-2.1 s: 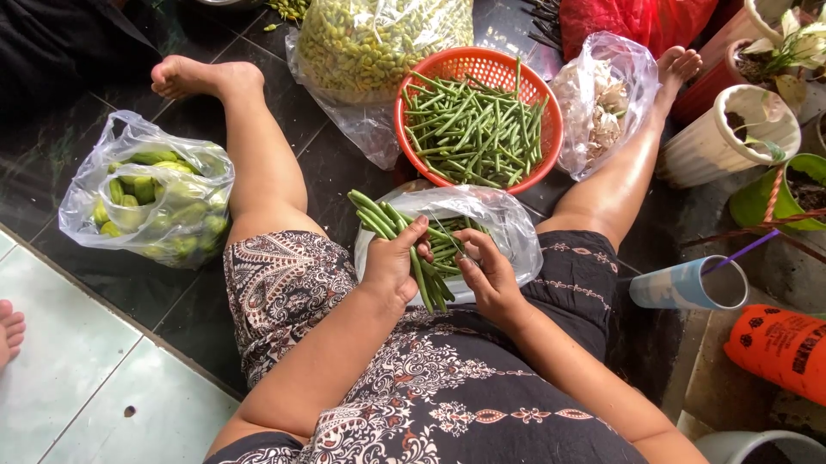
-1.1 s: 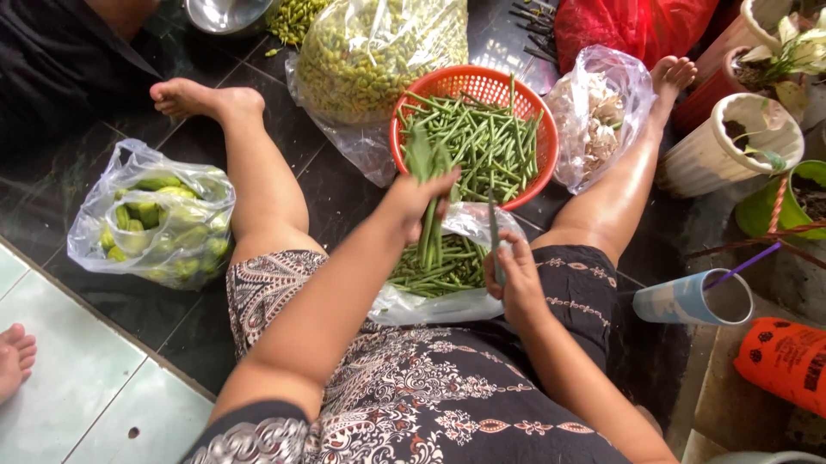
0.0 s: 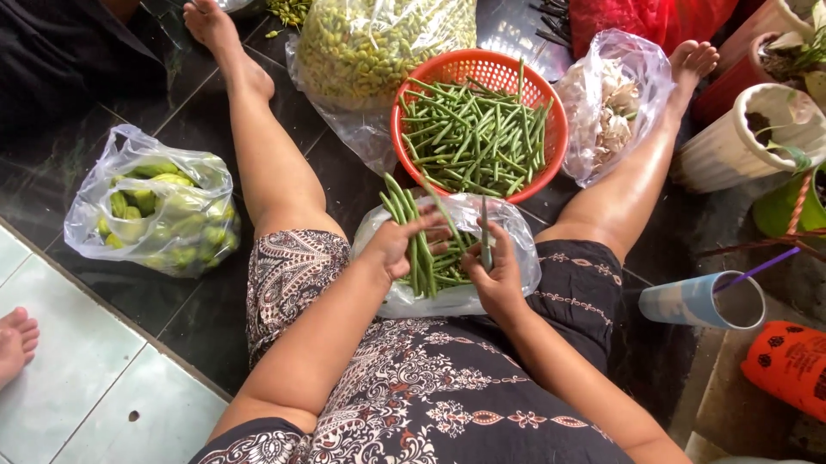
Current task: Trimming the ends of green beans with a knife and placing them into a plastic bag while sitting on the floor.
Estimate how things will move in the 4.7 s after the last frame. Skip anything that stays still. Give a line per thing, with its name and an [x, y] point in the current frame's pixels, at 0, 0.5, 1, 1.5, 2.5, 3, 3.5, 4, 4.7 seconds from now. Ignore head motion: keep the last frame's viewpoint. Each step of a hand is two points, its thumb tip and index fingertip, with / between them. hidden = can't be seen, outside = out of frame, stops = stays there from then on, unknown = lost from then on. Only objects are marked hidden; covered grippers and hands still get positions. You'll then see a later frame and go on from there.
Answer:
small knife with grey-green handle: [485, 236] [465, 241] [460, 235] [463, 233] [471, 240] [464, 238] [452, 240] [452, 239] [454, 247]
handful of green beans: [416, 235] [419, 241] [421, 242] [423, 244] [381, 259] [397, 244] [402, 246] stops
left hand: [435, 216]/[437, 206] [442, 221]/[437, 222] [445, 228]/[438, 222] [449, 229]/[444, 222] [396, 278]/[409, 262] [418, 236]/[418, 218] [421, 225]/[416, 219] [422, 226]/[417, 221] [428, 235]/[427, 228]
right hand: [464, 259]/[480, 221] [479, 261]/[468, 230] [476, 257]/[465, 229] [478, 256]/[470, 235] [481, 252]/[462, 236] [474, 249]/[453, 234] [466, 262]/[456, 230] [467, 258]/[456, 233] [469, 257]/[453, 246]

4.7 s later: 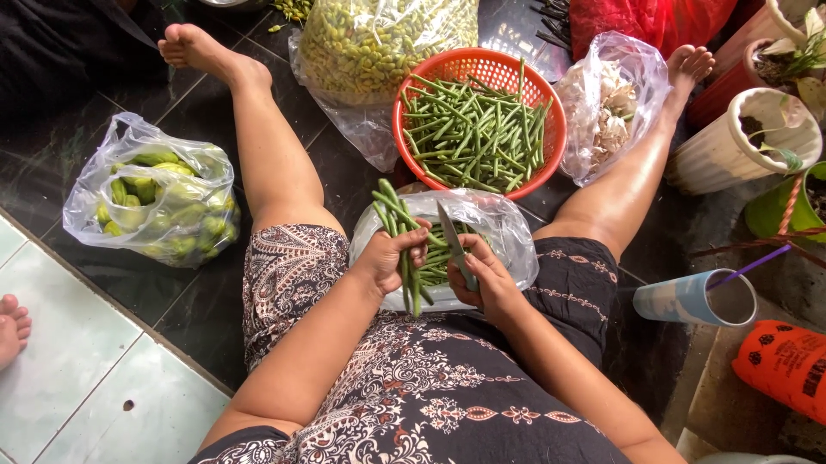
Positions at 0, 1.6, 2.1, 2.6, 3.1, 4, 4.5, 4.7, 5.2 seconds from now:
small knife with grey-green handle: [454, 244] [590, 81] [557, 140] [551, 139] [551, 138] [458, 255] [443, 259] [464, 243] [459, 235]
left hand: [428, 232]/[427, 224] [163, 37]/[157, 61] [168, 35]/[167, 63] [167, 37]/[166, 65] [167, 39]/[164, 64] [403, 219]/[406, 203] [409, 226]/[412, 209] [415, 230]/[418, 210] [435, 244]/[429, 236]
right hand: [468, 254]/[453, 242] [565, 113]/[601, 80] [542, 157]/[562, 129] [540, 161]/[555, 136] [536, 163]/[552, 139] [440, 269]/[450, 217] [436, 288]/[441, 238] [445, 272]/[451, 233] [464, 252]/[458, 225]

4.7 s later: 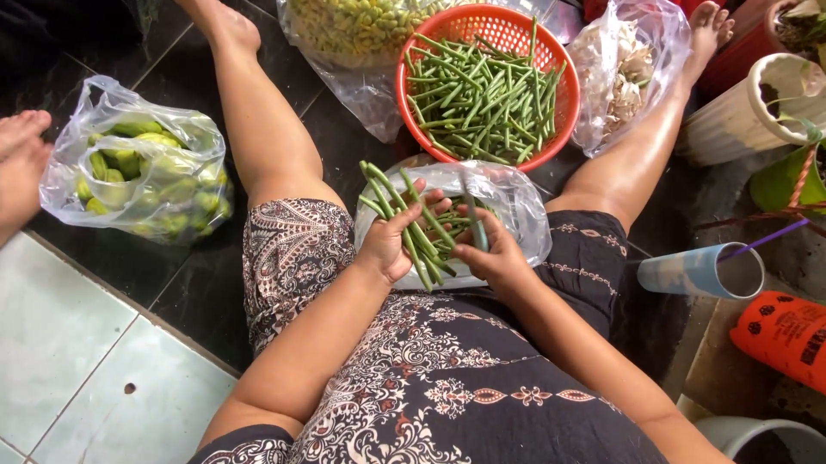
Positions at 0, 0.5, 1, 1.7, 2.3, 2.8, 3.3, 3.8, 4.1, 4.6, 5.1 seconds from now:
small knife with grey-green handle: [474, 219] [470, 211] [464, 228] [459, 215] [444, 237] [500, 212] [497, 207] [483, 206] [471, 228] [467, 231] [466, 221]
handful of green beans: [410, 224] [417, 223] [410, 222] [409, 224] [423, 230] [399, 226] [387, 228] [403, 225] [397, 223] [401, 226] [403, 227]
left hand: [423, 206]/[425, 183] [441, 219]/[434, 211] [428, 209]/[423, 202] [431, 212]/[426, 203] [438, 216]/[439, 198] [415, 223]/[428, 205] [401, 235]/[424, 227] [428, 215]/[427, 203] [411, 200]/[409, 196] [414, 200]/[407, 205] [417, 205]/[409, 206]
right hand: [453, 249]/[459, 208] [475, 229]/[468, 199] [474, 240]/[458, 210] [476, 235]/[462, 212] [463, 248]/[444, 235] [510, 218]/[502, 202] [482, 230]/[485, 199] [472, 227]/[463, 204] [483, 240]/[473, 205] [477, 240]/[463, 210] [481, 235]/[466, 212]

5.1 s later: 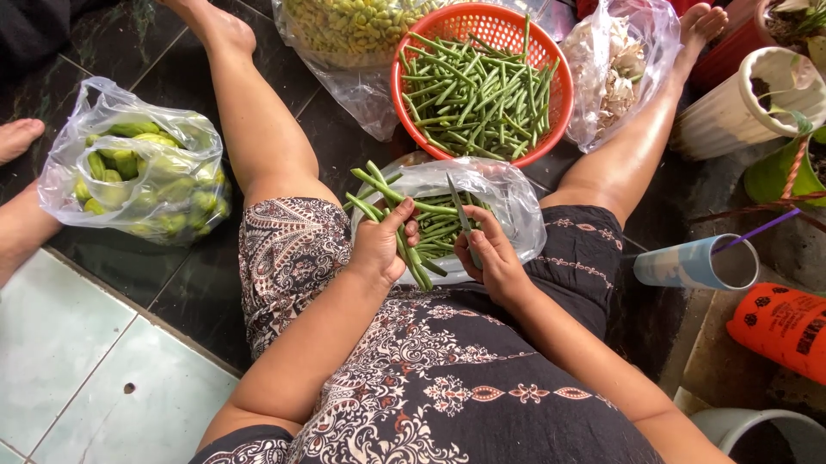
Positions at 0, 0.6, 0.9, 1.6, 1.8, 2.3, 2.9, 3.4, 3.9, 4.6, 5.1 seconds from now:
small knife with grey-green handle: [462, 218] [465, 214] [464, 217] [463, 224] [509, 183] [511, 211] [478, 206] [476, 213] [481, 205] [494, 220] [472, 221]
handful of green beans: [399, 226] [402, 224] [404, 228] [418, 242] [421, 226] [395, 88] [384, 170] [395, 173] [403, 235] [396, 196] [413, 215]
left hand: [413, 203]/[405, 204] [419, 205]/[414, 202] [417, 206]/[416, 204] [437, 223]/[437, 218] [444, 203]/[440, 201] [430, 69]/[427, 55] [391, 197]/[378, 183] [403, 194]/[403, 188] [418, 246]/[416, 235] [421, 186]/[418, 183] [427, 191]/[426, 188]
right hand: [477, 232]/[462, 210] [478, 225]/[464, 208] [477, 228]/[462, 213] [480, 223]/[464, 210] [520, 190]/[509, 180] [517, 218]/[511, 210] [487, 227]/[474, 213] [490, 226]/[472, 208] [490, 226]/[475, 211] [507, 226]/[482, 207] [486, 232]/[470, 197]

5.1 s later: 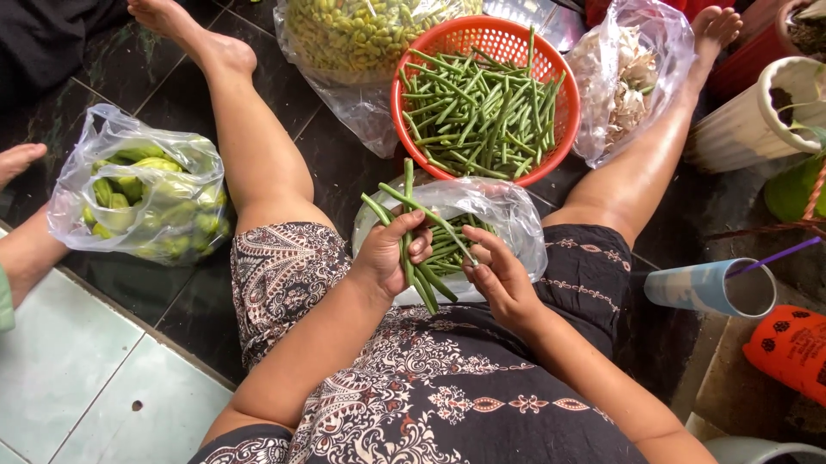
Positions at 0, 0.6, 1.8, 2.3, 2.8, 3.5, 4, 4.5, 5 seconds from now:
small knife with grey-green handle: [466, 253] [466, 250] [469, 249] [472, 248] [546, 208] [506, 214] [510, 236] [538, 186] [499, 213]
handful of green beans: [409, 240] [419, 245] [422, 251] [425, 257] [449, 150] [434, 172] [449, 201] [453, 214] [448, 211]
left hand: [423, 216]/[422, 212] [433, 220]/[428, 223] [440, 224]/[432, 229] [449, 232]/[447, 237] [475, 97]/[474, 120] [447, 141]/[452, 132] [464, 168]/[469, 156] [477, 192]/[478, 183] [468, 179]/[465, 176]
right hand: [480, 264]/[464, 228] [475, 268]/[467, 229] [484, 258]/[469, 227] [492, 257]/[470, 240] [555, 218]/[548, 202] [496, 234]/[504, 201] [483, 241]/[508, 198] [514, 219]/[521, 184] [511, 232]/[509, 191]

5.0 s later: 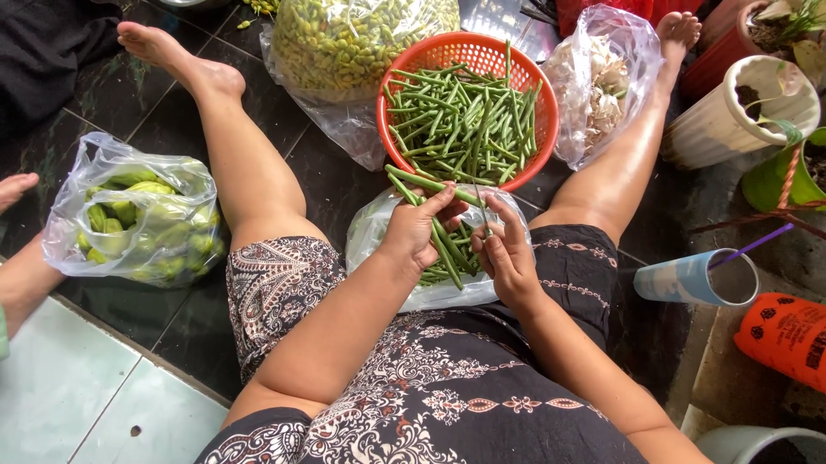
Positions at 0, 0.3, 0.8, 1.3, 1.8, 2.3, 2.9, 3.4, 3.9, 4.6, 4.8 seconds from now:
small knife with grey-green handle: [484, 218] [486, 215] [492, 215] [492, 212] [486, 222] [492, 218] [474, 236] [504, 225] [499, 222] [457, 243] [466, 242]
handful of green beans: [435, 219] [434, 219] [434, 221] [434, 221] [433, 222] [433, 220] [440, 235] [406, 235] [391, 235] [428, 240] [426, 237]
left hand: [452, 187]/[450, 185] [454, 189]/[450, 187] [454, 197]/[451, 191] [457, 199]/[455, 193] [450, 193]/[450, 188] [457, 197]/[455, 192] [461, 205]/[464, 191] [429, 235]/[448, 213] [417, 244]/[434, 219] [456, 211]/[454, 214] [451, 211]/[451, 209]
right hand: [496, 236]/[492, 196] [499, 233]/[493, 197] [503, 231]/[495, 200] [503, 229]/[495, 203] [497, 238]/[488, 203] [502, 229]/[494, 203] [489, 248]/[473, 229] [520, 237]/[496, 216] [515, 236]/[486, 206] [474, 260]/[463, 221] [477, 259]/[473, 209]

